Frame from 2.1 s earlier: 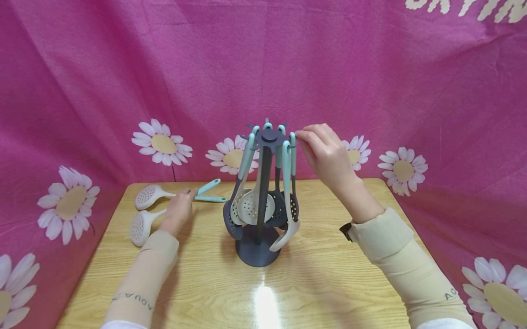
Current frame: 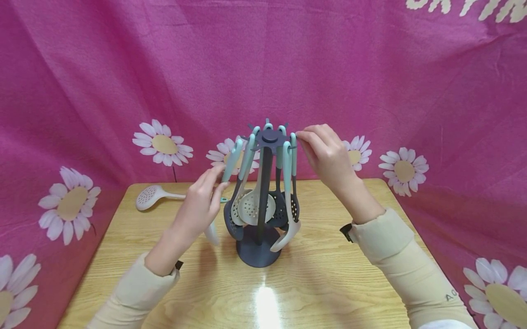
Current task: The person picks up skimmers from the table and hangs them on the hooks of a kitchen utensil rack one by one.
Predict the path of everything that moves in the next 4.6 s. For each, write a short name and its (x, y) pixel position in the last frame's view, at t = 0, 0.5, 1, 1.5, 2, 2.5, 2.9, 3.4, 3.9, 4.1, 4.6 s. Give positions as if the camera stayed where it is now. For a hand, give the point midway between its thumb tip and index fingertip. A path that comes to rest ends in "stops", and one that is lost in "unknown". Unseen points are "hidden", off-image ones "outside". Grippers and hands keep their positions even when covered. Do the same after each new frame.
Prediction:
white skimmer with mint handle: (217, 192) (229, 193) (233, 194) (238, 194) (244, 193) stops
left hand: (233, 175) (244, 180) (246, 181) (251, 181) (254, 181) (256, 181) (256, 182) (245, 176) (226, 172) (224, 178) (220, 192)

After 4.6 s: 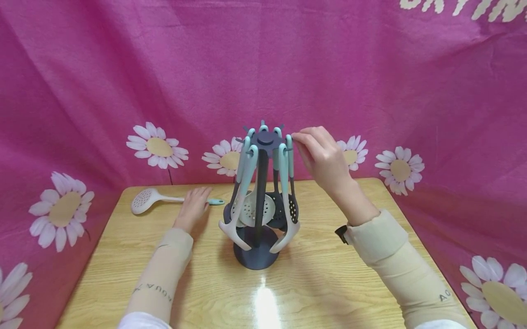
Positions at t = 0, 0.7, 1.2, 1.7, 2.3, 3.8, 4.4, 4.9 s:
white skimmer with mint handle: (175, 199) (175, 199) (175, 199) (176, 199) (177, 203) (175, 206) (178, 204) (187, 207)
left hand: (216, 194) (213, 202) (213, 202) (213, 204) (211, 206) (212, 210) (211, 195) (212, 190)

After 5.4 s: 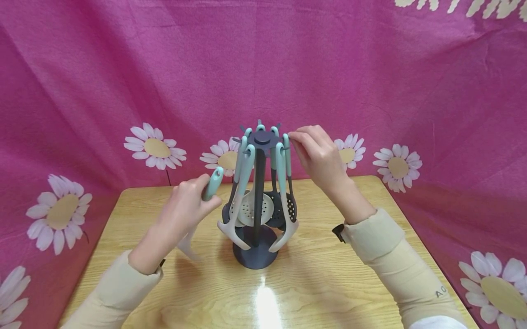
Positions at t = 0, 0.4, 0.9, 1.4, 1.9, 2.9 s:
white skimmer with mint handle: (197, 215) (219, 219) (247, 213) (255, 213) (261, 211) (261, 207)
left hand: (218, 195) (240, 197) (260, 189) (266, 185) stops

